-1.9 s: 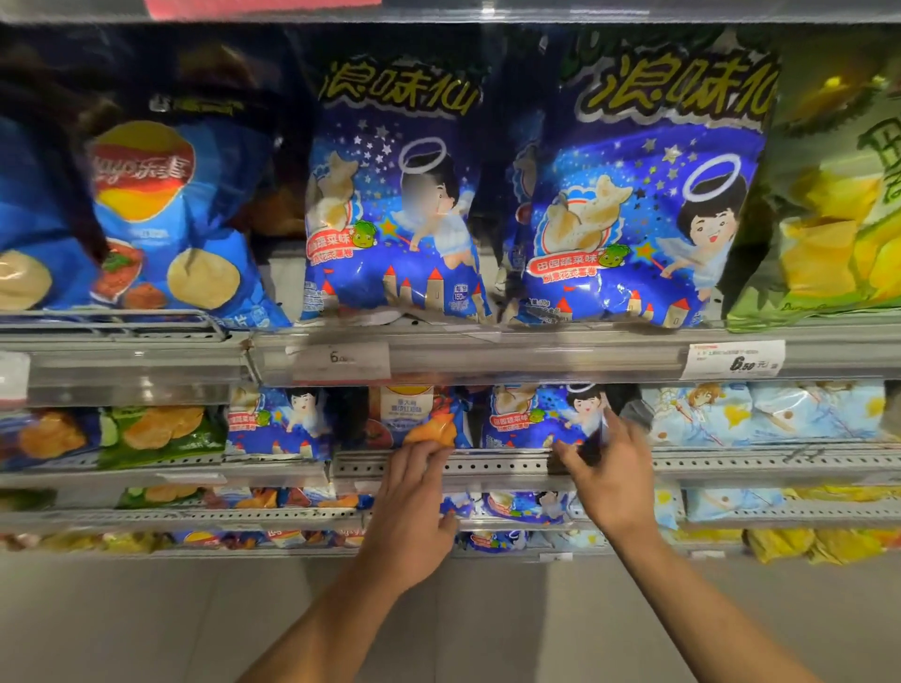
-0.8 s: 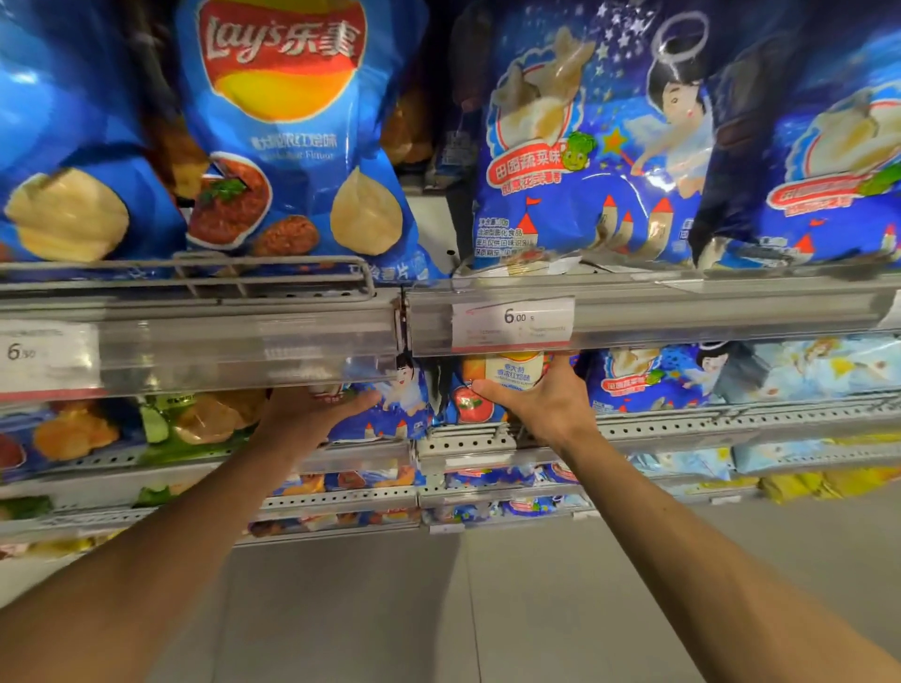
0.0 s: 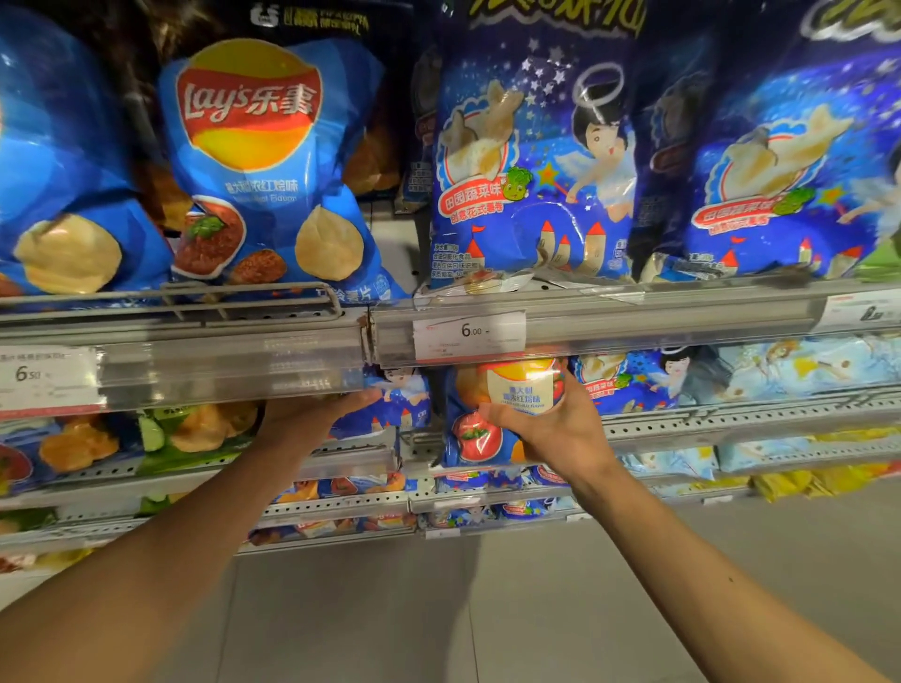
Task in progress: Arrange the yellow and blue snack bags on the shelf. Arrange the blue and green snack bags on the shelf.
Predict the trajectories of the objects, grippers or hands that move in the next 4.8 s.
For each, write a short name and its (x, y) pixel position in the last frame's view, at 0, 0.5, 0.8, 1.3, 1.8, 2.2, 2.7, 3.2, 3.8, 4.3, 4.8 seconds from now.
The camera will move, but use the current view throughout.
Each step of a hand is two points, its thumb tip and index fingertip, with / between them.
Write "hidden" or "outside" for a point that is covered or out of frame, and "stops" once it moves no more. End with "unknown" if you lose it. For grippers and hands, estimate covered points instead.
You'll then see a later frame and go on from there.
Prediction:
blue Lay's chip bag: (510, 397) (593, 465) (623, 469) (511, 477) (350, 422) (347, 399) (345, 407) (328, 414) (313, 416) (319, 412) (319, 412)
dark blue angel snack bag: (380, 400) (462, 392) (501, 388) (517, 389) stops
left hand: (382, 391)/(347, 382) (484, 386)/(451, 377) (511, 385)/(483, 390) (391, 471)/(387, 432) (235, 530)/(213, 450) (243, 537)/(212, 451) (239, 549)/(216, 453) (241, 546)/(221, 454) (195, 515)/(190, 455) (27, 431)/(3, 424) (66, 409)/(57, 422)
right hand: (479, 414)/(515, 377) (568, 520)/(589, 469) (596, 522)/(619, 469) (483, 549)/(521, 479) (321, 435)/(376, 391) (323, 392)/(354, 396) (318, 408)/(353, 388) (297, 407)/(337, 391) (296, 441)/(352, 397) (151, 429)/(224, 392) (170, 413)/(232, 374)

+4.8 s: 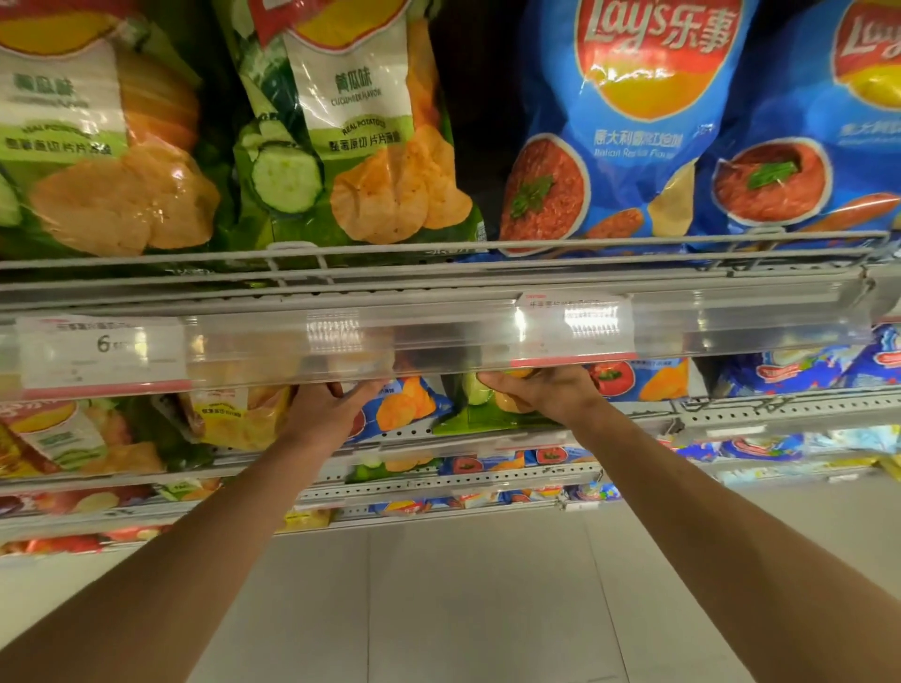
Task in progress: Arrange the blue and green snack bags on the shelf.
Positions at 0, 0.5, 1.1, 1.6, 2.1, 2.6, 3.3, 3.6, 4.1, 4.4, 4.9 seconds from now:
green Lay's cucumber chip bag: (500, 394) (501, 394) (638, 401) (708, 418) (594, 443) (403, 425) (387, 405) (394, 404) (363, 406) stops
blue Lay's chip bag: (387, 403) (386, 402) (450, 397) (525, 389) stops
green Lay's cucumber chip bag: (82, 434) (82, 434) (82, 434) (82, 434) (82, 434) (82, 434) (82, 434) (82, 434) (82, 434) (82, 434) (117, 418)
left hand: (382, 370)/(362, 384) (393, 395)/(365, 383) (470, 379)/(415, 371) (533, 378)/(504, 364) (457, 450)/(453, 412) (244, 533)/(245, 457) (234, 556)/(241, 465) (240, 551)/(239, 458) (177, 537)/(175, 465) (64, 474)/(13, 428) (123, 452)/(94, 397)
right hand: (484, 376)/(513, 339) (479, 393)/(519, 350) (612, 413)/(646, 384) (683, 455)/(705, 415) (579, 492)/(602, 441) (362, 454)/(413, 405) (369, 405)/(404, 373) (374, 404)/(413, 376) (389, 422)/(414, 406) (252, 433)/(298, 393) (212, 418)/(298, 357)

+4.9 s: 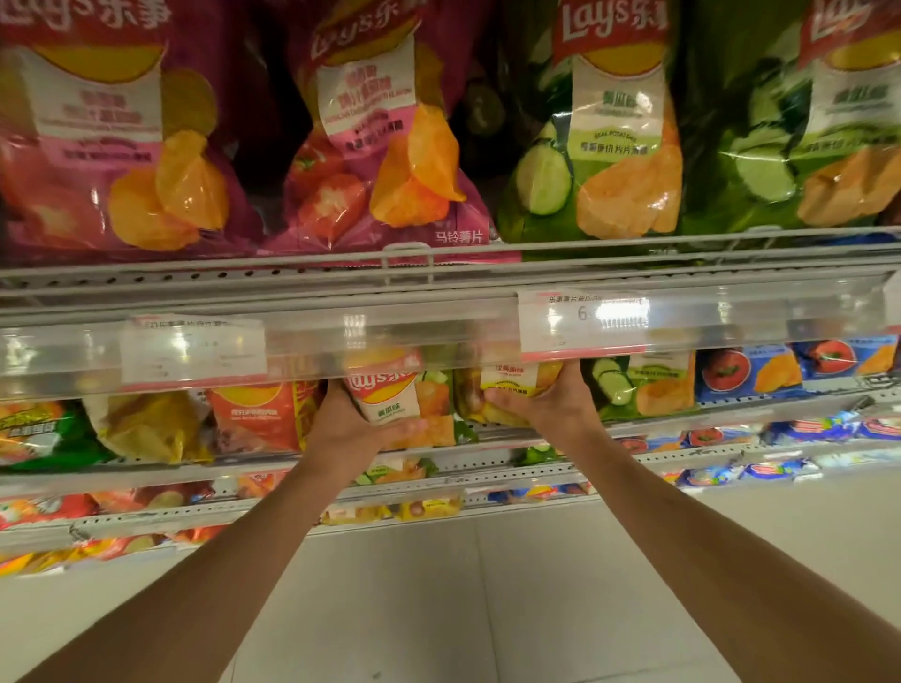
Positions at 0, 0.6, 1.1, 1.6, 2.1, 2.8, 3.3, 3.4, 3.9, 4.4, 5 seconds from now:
yellow Lay's chip bag: (507, 389) (508, 390) (586, 399) (708, 415) (660, 426) (440, 426) (422, 390) (420, 388) (412, 397) (412, 394) (455, 398)
green Lay's cucumber chip bag: (398, 399) (382, 401) (419, 401) (533, 386) (521, 386) (540, 389) stops
left hand: (424, 427)/(382, 379) (404, 415)/(359, 383) (436, 409)/(396, 383) (552, 382)/(518, 363) (552, 406)/(516, 376) (221, 561)/(227, 486) (211, 564)/(200, 476) (209, 557)/(195, 472) (221, 563)/(199, 476) (208, 545)/(190, 460) (126, 414)/(103, 398)
right hand: (485, 397)/(536, 344) (488, 387)/(536, 346) (572, 421)/(609, 376) (700, 452)/(728, 405) (661, 478)/(685, 418) (398, 491)/(446, 433) (384, 410)/(431, 364) (380, 406)/(430, 360) (384, 419)/(401, 387) (392, 430)/(430, 398) (207, 416)/(293, 368)

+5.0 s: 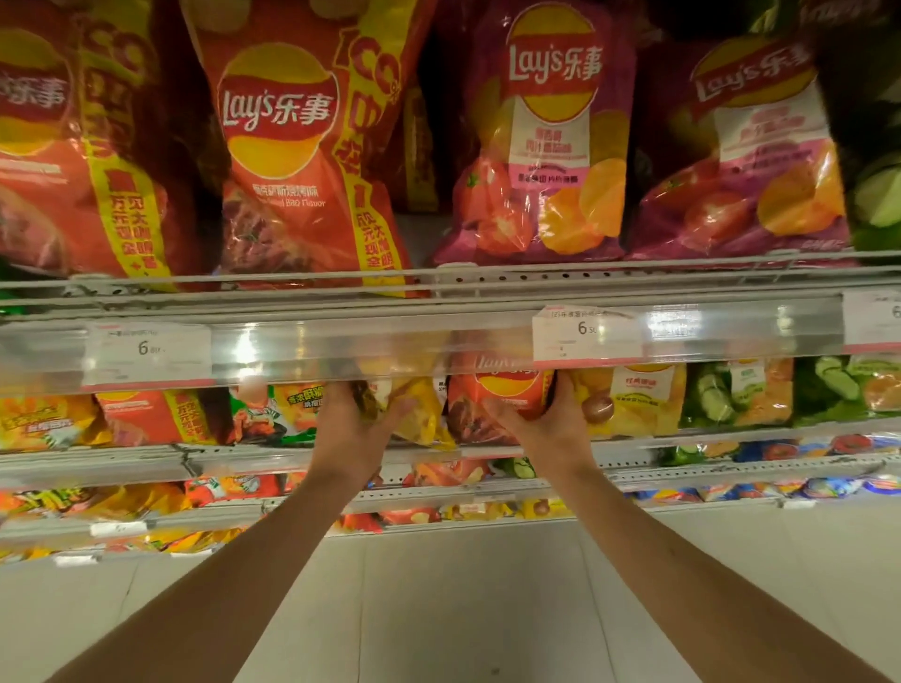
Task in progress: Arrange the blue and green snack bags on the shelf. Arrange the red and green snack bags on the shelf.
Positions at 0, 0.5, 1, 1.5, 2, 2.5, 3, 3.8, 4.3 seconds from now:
red Lay's barbecue chip bag: (498, 400) (500, 396) (494, 400) (544, 424) (606, 464) (702, 447) (648, 460) (381, 405) (379, 402)
yellow Lay's chip bag: (404, 406) (403, 406) (392, 410) (395, 413) (440, 403) (513, 400) (502, 400) (533, 406) (533, 406)
left hand: (413, 397)/(379, 383) (414, 414)/(387, 423) (407, 400)/(395, 405) (422, 404)/(384, 377) (471, 386)/(420, 368) (538, 394)/(471, 378) (543, 448)/(478, 375) (291, 506)/(278, 434) (297, 513)/(270, 437)
right hand: (484, 400)/(532, 362) (469, 410)/(527, 364) (459, 410)/(521, 357) (522, 450)/(562, 381) (605, 526)/(615, 430) (673, 498)/(706, 428) (611, 528)/(655, 443) (358, 408)/(432, 362) (363, 418)/(429, 367)

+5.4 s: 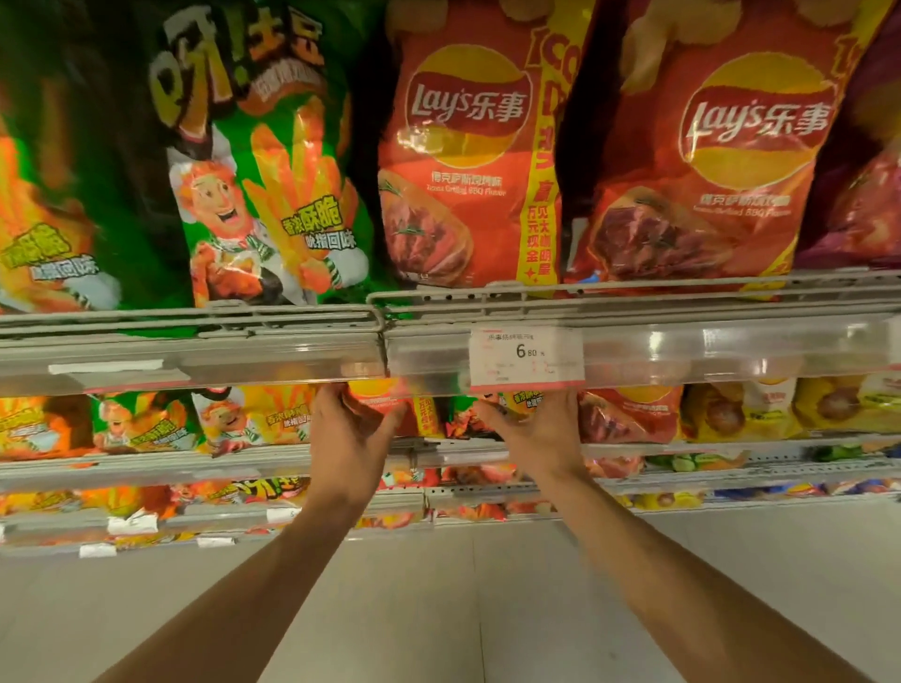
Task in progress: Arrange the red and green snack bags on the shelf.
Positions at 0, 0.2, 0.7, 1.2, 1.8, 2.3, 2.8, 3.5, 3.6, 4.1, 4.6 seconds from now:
green potato stick bag: (496, 413) (491, 413) (486, 409) (493, 408) (559, 458) (698, 469) (646, 478) (366, 437) (360, 434) (317, 433) (337, 406)
red Lay's barbecue chip bag: (391, 406) (391, 404) (390, 404) (377, 403) (421, 405) (489, 402) (492, 401) (526, 402) stops
left hand: (404, 405)/(366, 389) (413, 400)/(379, 379) (409, 401)/(384, 389) (395, 398)/(364, 377) (440, 399)/(411, 378) (524, 390)/(491, 384) (503, 416)/(486, 398) (253, 541)/(255, 470) (249, 550)/(249, 472) (267, 514)/(251, 441) (277, 509)/(253, 440)
right hand: (471, 407)/(525, 360) (471, 409)/(492, 373) (459, 398)/(509, 368) (466, 395)/(514, 366) (530, 496)/(562, 442) (643, 524)/(683, 476) (597, 529)/(626, 465) (374, 440)/(403, 422) (377, 437)/(404, 422) (343, 443)/(382, 424) (348, 387)/(416, 354)

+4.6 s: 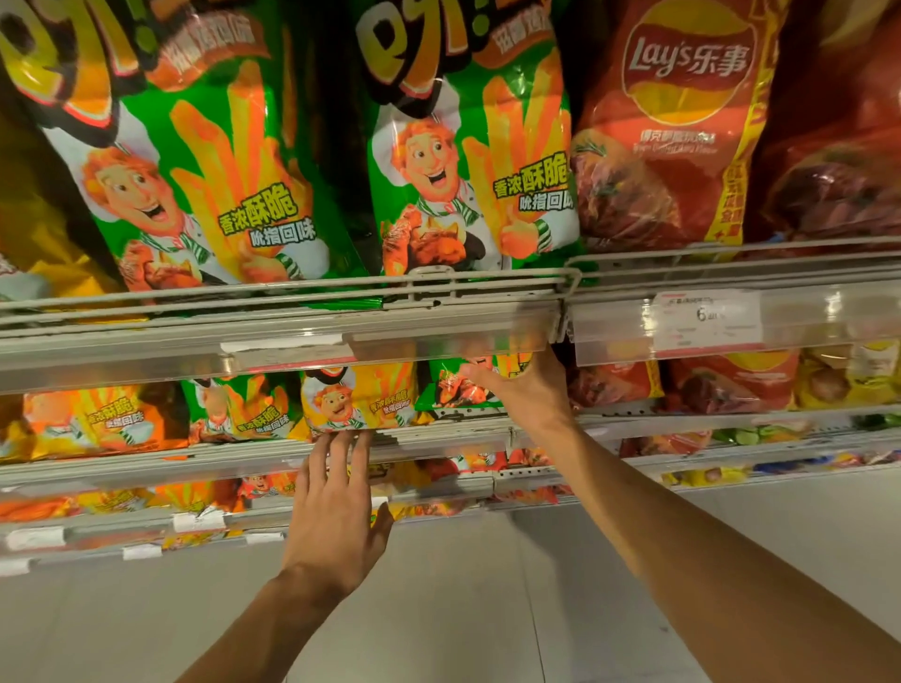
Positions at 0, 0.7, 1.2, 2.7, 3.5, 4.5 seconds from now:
green potato stick bag: (479, 383) (455, 388) stops
yellow potato stick bag: (360, 397) (360, 397) (351, 401) (304, 430) (488, 468) (351, 525)
green potato stick bag: (245, 407) (245, 407) (245, 407) (211, 405) (343, 396) (328, 395)
left hand: (395, 493)/(362, 425) (376, 518)/(355, 441) (218, 449)/(166, 400) (225, 400)/(212, 396) (349, 391)/(323, 398) (272, 437)/(253, 391)
right hand: (460, 368)/(513, 334) (485, 425)/(529, 380) (298, 430)/(399, 365) (241, 454)/(335, 390) (435, 520)/(505, 479) (268, 631)/(374, 515)

